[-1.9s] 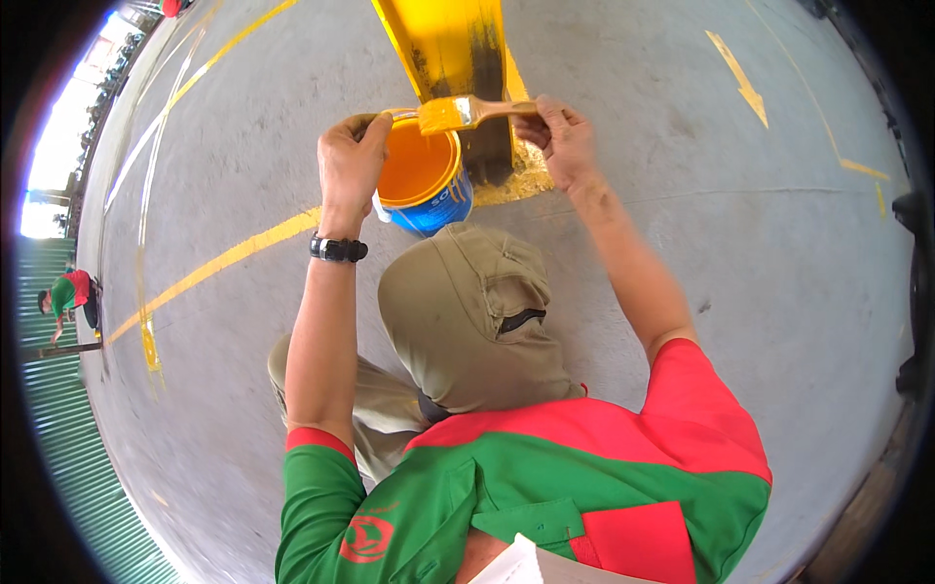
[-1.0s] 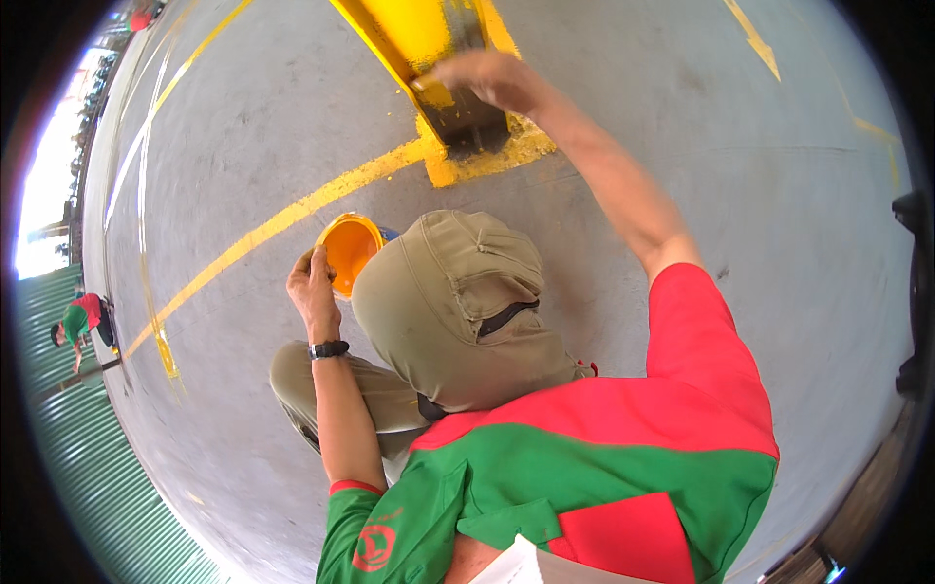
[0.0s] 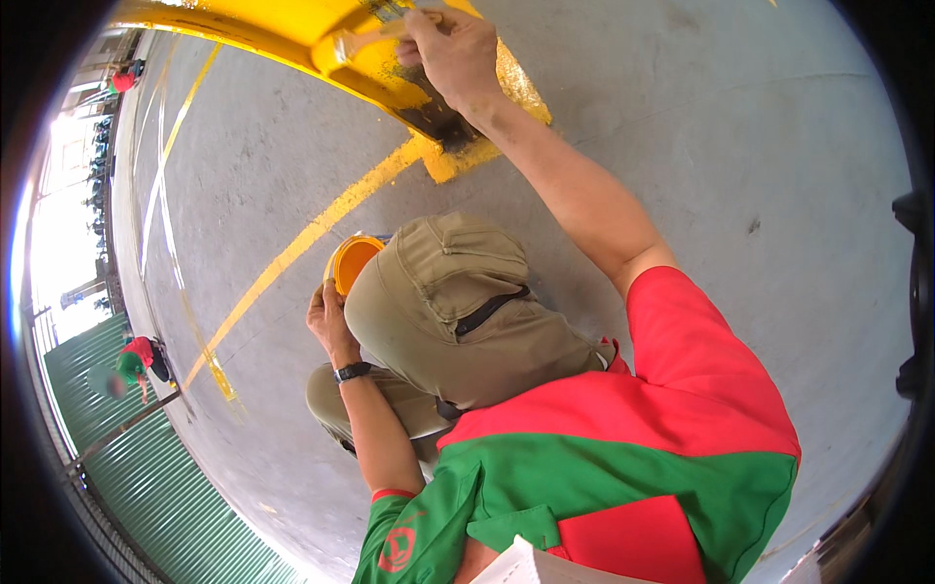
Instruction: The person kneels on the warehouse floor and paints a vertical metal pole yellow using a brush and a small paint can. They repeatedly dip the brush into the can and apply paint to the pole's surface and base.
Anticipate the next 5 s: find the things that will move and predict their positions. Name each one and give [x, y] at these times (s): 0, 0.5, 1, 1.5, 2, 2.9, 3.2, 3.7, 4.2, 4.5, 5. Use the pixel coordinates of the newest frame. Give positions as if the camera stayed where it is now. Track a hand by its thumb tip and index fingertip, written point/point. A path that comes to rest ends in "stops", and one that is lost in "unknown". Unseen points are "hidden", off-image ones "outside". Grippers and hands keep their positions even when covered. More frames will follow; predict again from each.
blue can of yellow paint: [356, 263] [357, 263] [362, 269] [362, 273] [365, 275] [366, 282] [363, 283] [365, 282] [365, 284] [364, 284] [334, 279]
wooden-handled paintbrush: [365, 39] [418, 95] [344, 59] hidden outside hidden hidden hidden hidden hidden hidden
left hand: [328, 280]/[337, 281] [330, 284]/[339, 284] [330, 286]/[339, 287] [330, 286]/[338, 286] [331, 286]/[339, 286] [330, 288]/[341, 289] [331, 287]/[342, 289] [332, 287]/[341, 286] [334, 287]/[343, 289] [333, 289]/[342, 290] [279, 284]/[290, 283]
right hand: [414, 25]/[407, 32] [434, 82]/[435, 79] [406, 48]/[401, 46] unknown

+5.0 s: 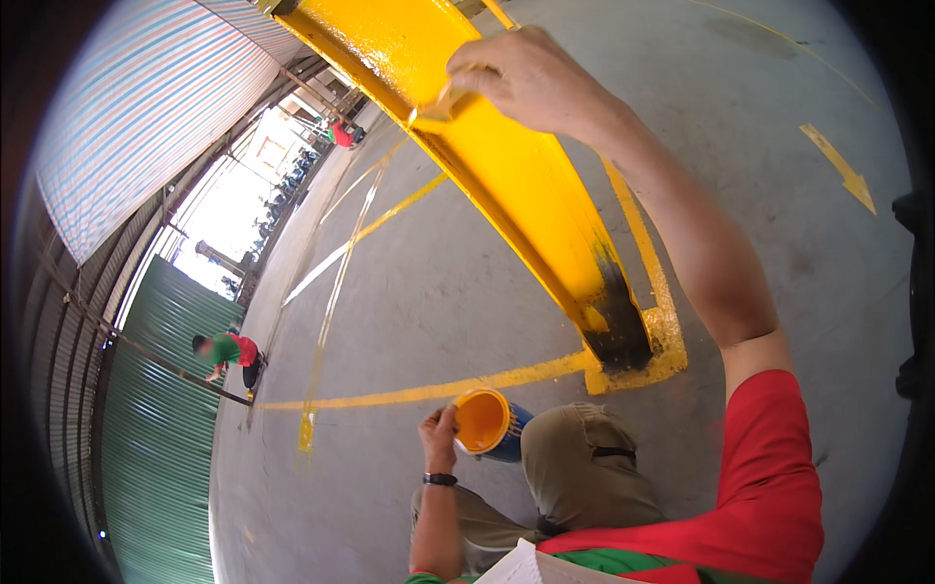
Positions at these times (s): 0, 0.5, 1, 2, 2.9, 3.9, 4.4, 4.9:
blue can of yellow paint: [491, 425] [464, 384] [470, 399] [469, 412] [472, 412] [477, 419] [487, 429] [488, 430]
wooden-handled paintbrush: [447, 102] [432, 57] [408, 73] [429, 101] [486, 170] [532, 248] [548, 278] [552, 265]
left hand: [452, 406]/[458, 410] [398, 366]/[407, 369] [405, 366]/[412, 369] [411, 382]/[418, 386] [419, 392]/[424, 396] [434, 402]/[441, 407] [454, 415]/[460, 422] [455, 420]/[461, 424]
right hand: [452, 65]/[451, 66] [460, 41]/[457, 43] [447, 54]/[444, 56] [463, 55]/[465, 73] [509, 171]/[503, 167] [410, 5]/[419, 12] [580, 288]/[580, 277] [567, 270]/[563, 257]

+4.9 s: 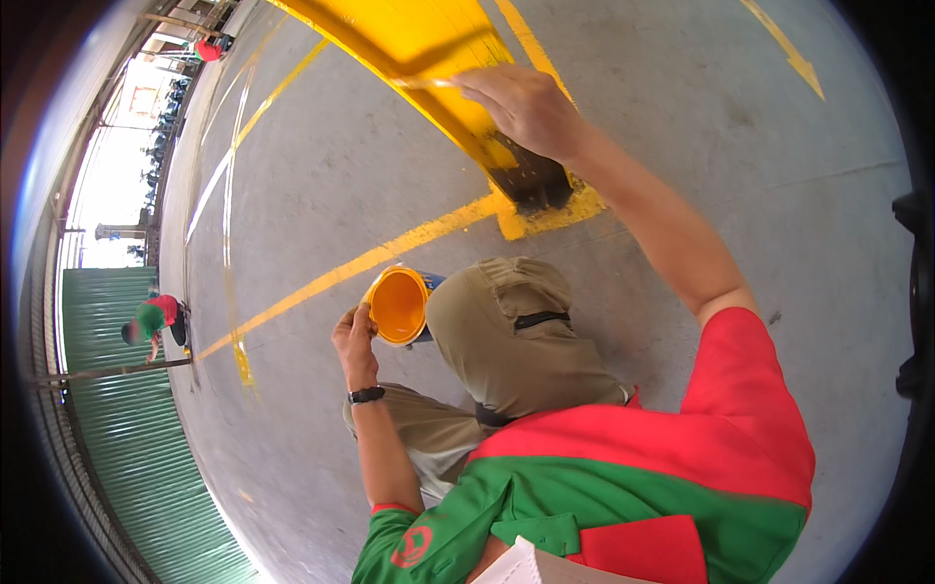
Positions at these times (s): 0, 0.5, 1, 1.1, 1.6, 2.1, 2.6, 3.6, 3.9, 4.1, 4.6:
blue can of yellow paint: [402, 305] [406, 308] [409, 311] [409, 311] [406, 310] [403, 309] [412, 297] [479, 229] [473, 217] [473, 212] [457, 248]
wooden-handled paintbrush: [432, 83] [472, 120] [522, 173] [531, 176] [511, 152] [509, 159] [520, 179] [497, 205] [502, 188] [506, 169] [498, 151]
left hand: [362, 303]/[370, 306] [373, 307]/[380, 310] [384, 311]/[390, 315] [385, 311]/[391, 314] [384, 312]/[389, 315] [383, 314]/[389, 316] [385, 290]/[391, 293] [449, 194]/[453, 199] [443, 181]/[445, 185] [438, 176]/[440, 180] [415, 235]/[420, 240]
right hand: [454, 87]/[446, 70] [496, 107]/[492, 95] [533, 168]/[534, 161] [538, 171]/[540, 166] [540, 159]/[537, 153] [532, 159]/[530, 154] [547, 175]/[547, 170] [520, 182]/[522, 177] [552, 171]/[549, 188] [563, 162]/[554, 179] [512, 144]/[515, 134]

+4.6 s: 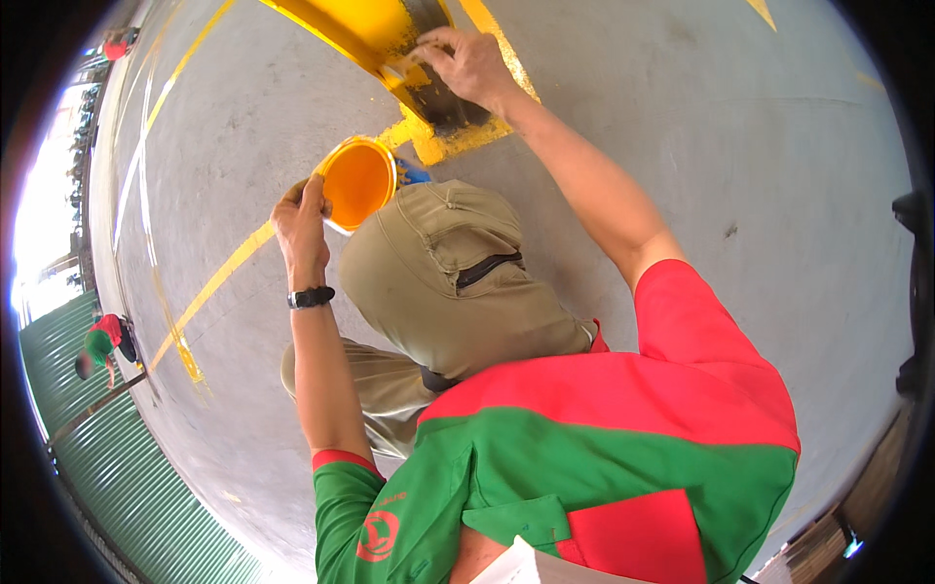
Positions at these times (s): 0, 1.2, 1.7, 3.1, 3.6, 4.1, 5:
blue can of yellow paint: [368, 184] [332, 243] [333, 244] [341, 253] stops
wooden-handled paintbrush: [406, 63] [442, 103] [434, 92] [434, 101] [435, 104] [434, 97] [427, 101]
left hand: [316, 177]/[325, 182] [305, 258]/[312, 261] [307, 259]/[314, 262] [312, 261]/[321, 262] stops
right hand: [423, 52]/[427, 41] [447, 83]/[451, 79] [454, 80]/[456, 77] [460, 96]/[443, 90] [459, 101]/[442, 97] [457, 101]/[442, 98] [442, 98]/[432, 92]

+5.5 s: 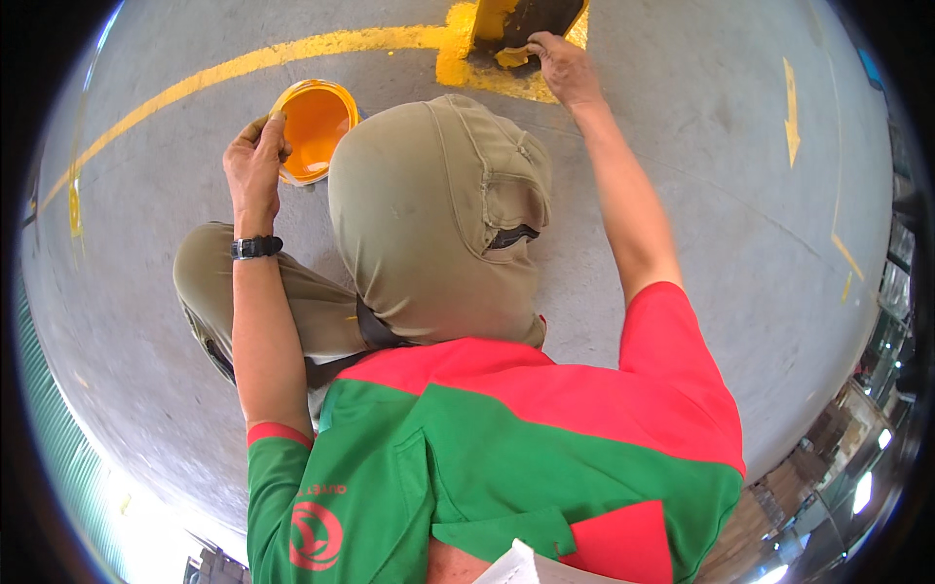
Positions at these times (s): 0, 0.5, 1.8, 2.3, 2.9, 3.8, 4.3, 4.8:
blue can of yellow paint: [314, 131] [315, 130] [422, 80] [447, 66] [439, 46] [363, 84] [334, 111] [338, 117]
wooden-handled paintbrush: [520, 54] [522, 52] hidden [490, 53] [513, 35] [528, 28] [525, 45] [510, 46]
left hand: [280, 114]/[285, 118] [281, 114]/[286, 118] [436, 11]/[428, 16] [449, 14]/[439, 19] outside [334, 50]/[336, 56] [304, 90]/[309, 94] [308, 88]/[312, 92]
right hand: [536, 46]/[536, 39] [535, 76]/[532, 64] [438, 58]/[442, 59] [540, 46]/[538, 43] [580, 68]/[579, 58] [552, 52]/[548, 40] [546, 59]/[543, 48] [522, 33]/[534, 37]

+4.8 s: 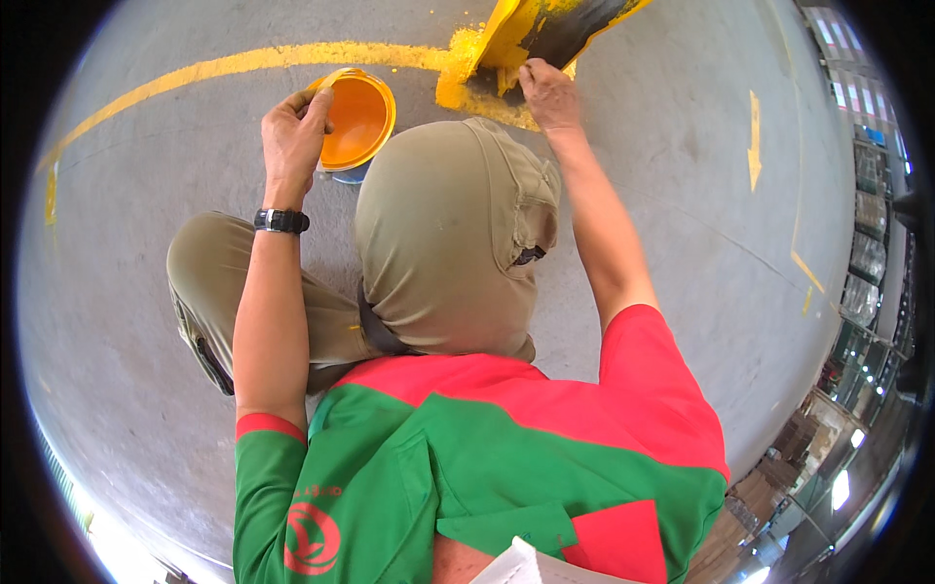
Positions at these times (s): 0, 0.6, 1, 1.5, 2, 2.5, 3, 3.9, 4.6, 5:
blue can of yellow paint: [352, 126] [348, 126] [339, 123] stops
wooden-handled paintbrush: [514, 76] [532, 78] [527, 67] [522, 54] [500, 65] [505, 64] [502, 60] [544, 54] [567, 26] [559, 64]
left hand: [329, 92]/[327, 97] [320, 92]/[318, 97] [310, 96]/[311, 101] [306, 97]/[306, 105] [303, 98]/[305, 105] stops
right hand: [527, 65]/[537, 69] [539, 67]/[547, 67] [543, 68]/[543, 60] [534, 63]/[532, 54] [517, 73]/[514, 65] [518, 70]/[517, 61] [515, 65]/[513, 61] [555, 64]/[558, 57] [573, 48]/[570, 39] [579, 74]/[577, 66]

